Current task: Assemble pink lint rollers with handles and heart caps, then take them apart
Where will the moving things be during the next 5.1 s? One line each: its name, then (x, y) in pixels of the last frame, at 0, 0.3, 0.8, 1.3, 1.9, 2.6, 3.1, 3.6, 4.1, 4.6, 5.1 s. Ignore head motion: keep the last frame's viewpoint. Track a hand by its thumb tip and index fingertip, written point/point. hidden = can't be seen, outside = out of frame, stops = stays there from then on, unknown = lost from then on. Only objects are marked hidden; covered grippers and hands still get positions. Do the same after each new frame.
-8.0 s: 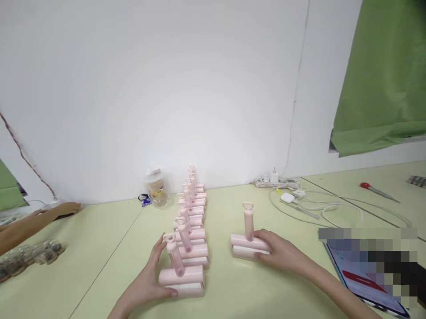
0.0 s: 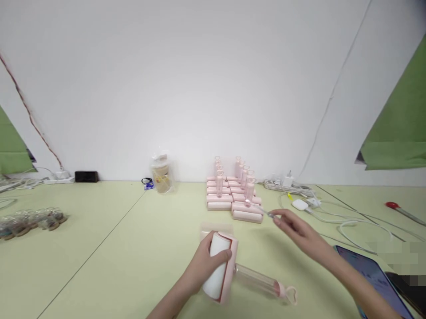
pink lint roller: (228, 269) (229, 275) (230, 282) (234, 279) (244, 290) (256, 258) (255, 275) stops
white sticky roll: (217, 269) (218, 273) (222, 278) (223, 278) (231, 289) (212, 259) (218, 223) (215, 219) (220, 209) (225, 212) (219, 235)
clear tube handle: (256, 279) (254, 280) hidden hidden hidden (275, 265) (291, 283) stops
pink heart cap: (288, 294) hidden hidden hidden hidden hidden hidden hidden (315, 291) stops
thin clear-handled screwdriver: (270, 214) (253, 261) (247, 261) (244, 266) (251, 256) (264, 237) (226, 215) (224, 213) (242, 206) (235, 203) hidden
left hand: (227, 251)/(227, 243) (231, 258)/(230, 249) (229, 260)/(229, 250) (231, 252)/(223, 246) (243, 263)/(235, 255) (210, 230)/(210, 228) (220, 229)/(221, 215) (214, 228)/(218, 214) (225, 216)/(221, 204) (230, 219)/(225, 204) (225, 247)/(225, 230)
right hand: (275, 220)/(270, 218) (260, 264)/(251, 259) (258, 266)/(247, 261) (259, 276)/(247, 263) (261, 259)/(256, 261) (271, 242)/(272, 251) (224, 219)/(221, 215) (225, 220)/(221, 214) (249, 207)/(250, 207) (230, 200)/(232, 204) (270, 264)/(269, 253)

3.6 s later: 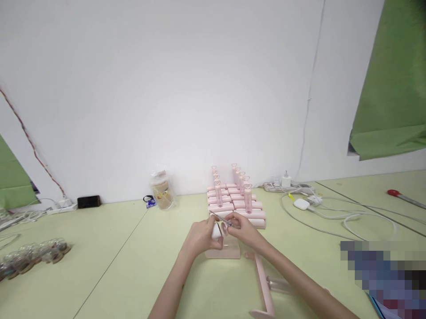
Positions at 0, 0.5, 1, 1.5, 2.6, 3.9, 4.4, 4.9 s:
pink lint roller: (264, 285) (264, 285) (264, 285) (264, 285) (169, 281) (212, 259) stops
white sticky roll: (217, 230) (220, 219) (225, 222) (223, 246) (208, 240) stops
clear tube handle: (280, 286) (280, 286) (280, 286) (280, 286) hidden (264, 270) (291, 300) (279, 263)
pink heart cap: hidden (323, 295) (323, 295) (323, 295) hidden (243, 293) outside (260, 296)
thin clear-handled screwdriver: (227, 222) (242, 213) (236, 211) hidden hidden (292, 316) (298, 311) (306, 305)
left hand: (218, 240)/(219, 224) (226, 226)/(221, 214) (232, 228)/(225, 213) (231, 258)/(230, 240) (191, 273)/(202, 270) (253, 299)/(238, 301) outside (250, 297)/(257, 314)
right hand: (227, 230)/(223, 224) (247, 214)/(248, 214) (228, 209)/(231, 212) (276, 272)/(275, 259) (302, 268)/(315, 280) (259, 252)/(263, 264) (279, 265)/(293, 284) (268, 232)/(279, 254)

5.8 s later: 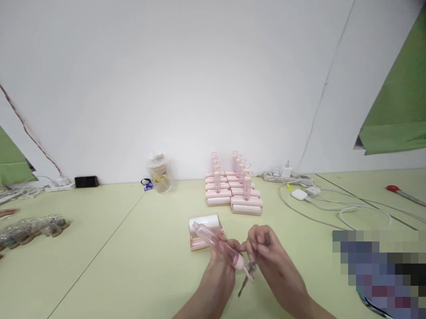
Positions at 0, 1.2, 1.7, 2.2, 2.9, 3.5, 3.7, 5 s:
pink lint roller: (246, 205) (246, 205) (246, 205) (246, 205) (246, 205) (246, 205) (246, 205) (234, 259)
pink lint roller: (202, 243) (202, 243) (202, 243) (202, 243) (208, 243) (206, 243) (206, 237) (183, 213)
white sticky roll: (204, 222) (204, 222) (204, 222) (204, 222) (203, 224) (204, 225) (203, 219) (184, 203)
clear roller cover: (205, 232) (205, 232) (205, 232) (205, 232) (209, 232) (209, 233) (206, 227) (184, 209)
clear tube handle: (215, 241) hidden hidden hidden (205, 258) (207, 255) (204, 248) (180, 221)
pink heart cap: (244, 268) hidden hidden (234, 240) (223, 278) (212, 240) (210, 233) (190, 213)
thin clear-handled screwdriver: (248, 274) hidden hidden (243, 247) hidden hidden hidden hidden

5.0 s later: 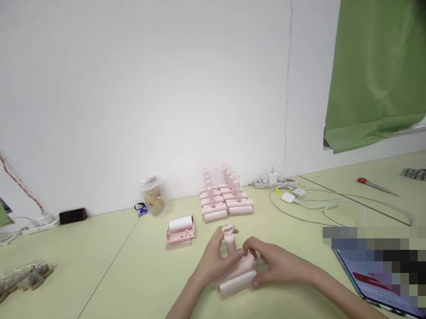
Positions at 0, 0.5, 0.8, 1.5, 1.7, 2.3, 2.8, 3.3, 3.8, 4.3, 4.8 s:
pink lint roller: (237, 275) (244, 283) (256, 276) (237, 292) (244, 294) (247, 300) (242, 296) (265, 246) (266, 259) (266, 263) (266, 263)
white sticky roll: (238, 284) (232, 283) (248, 280) (221, 293) (229, 294) (232, 298) (227, 293) (210, 257) (230, 244) (227, 250) (228, 253)
clear roller cover: (238, 289) (238, 301) (243, 293) (231, 255) stops
pink heart cap: (229, 231) (245, 240) (281, 229) (331, 300) (322, 316) hidden hidden hidden hidden (328, 277) (328, 277)
thin clear-handled screwdriver: hidden hidden (278, 253) (287, 259) (292, 246) (278, 290) (278, 295) (286, 250) (275, 239) (247, 241) (247, 243)
left hand: (241, 255)/(236, 232) outside/(224, 244) (252, 314)/(232, 254) (231, 262)/(231, 264) (247, 279)/(241, 268) (251, 283)/(247, 274) (242, 268)/(238, 266) (214, 232)/(212, 238) (237, 251)/(231, 239) (232, 262)/(229, 247) (233, 266)/(230, 249)
right hand: (257, 278)/(247, 255) (238, 270)/(236, 267) (258, 252)/(257, 246) (270, 255)/(254, 243) (285, 233)/(274, 245) (275, 291)/(266, 296) (263, 284)/(255, 294) (270, 244)/(269, 250) (259, 237)/(262, 240) (236, 249)/(236, 241) (239, 256)/(235, 242)

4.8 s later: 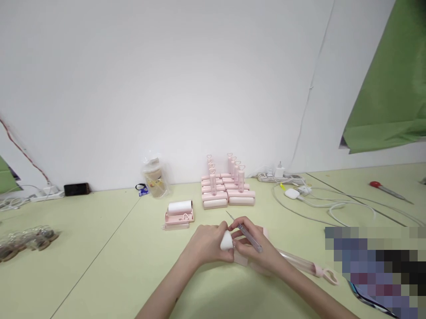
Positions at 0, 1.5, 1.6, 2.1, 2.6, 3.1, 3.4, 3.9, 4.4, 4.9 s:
pink lint roller: (267, 256) (267, 256) (267, 256) (267, 256) (248, 248) (210, 260) (212, 275) (212, 269) (212, 264) (213, 261)
white sticky roll: (226, 241) (238, 223) (238, 224) (215, 238) (178, 229) stops
clear roller cover: (240, 258) (240, 258) (240, 258) (220, 250) (198, 244) (181, 238) stops
pink heart cap: (326, 275) (326, 275) (326, 275) (326, 275) (290, 255) (261, 240) (260, 245) (270, 245) (278, 245) (261, 254)
thin clear-handled screwdriver: (246, 233) hidden hidden hidden hidden (297, 265) (284, 276) (276, 260) (269, 249) (265, 240)
left hand: (229, 252)/(227, 236) (254, 236)/(244, 216) (253, 239)/(244, 217) (215, 253)/(221, 229) (210, 233)/(198, 210) (225, 250)/(223, 253) (217, 259)/(218, 270) unknown
right hand: (236, 244)/(234, 230) (237, 215)/(229, 201) (240, 213)/(232, 199) (274, 236)/(274, 231) (270, 260)/(269, 257) (256, 224)/(265, 239) (258, 240)/(266, 250) unknown

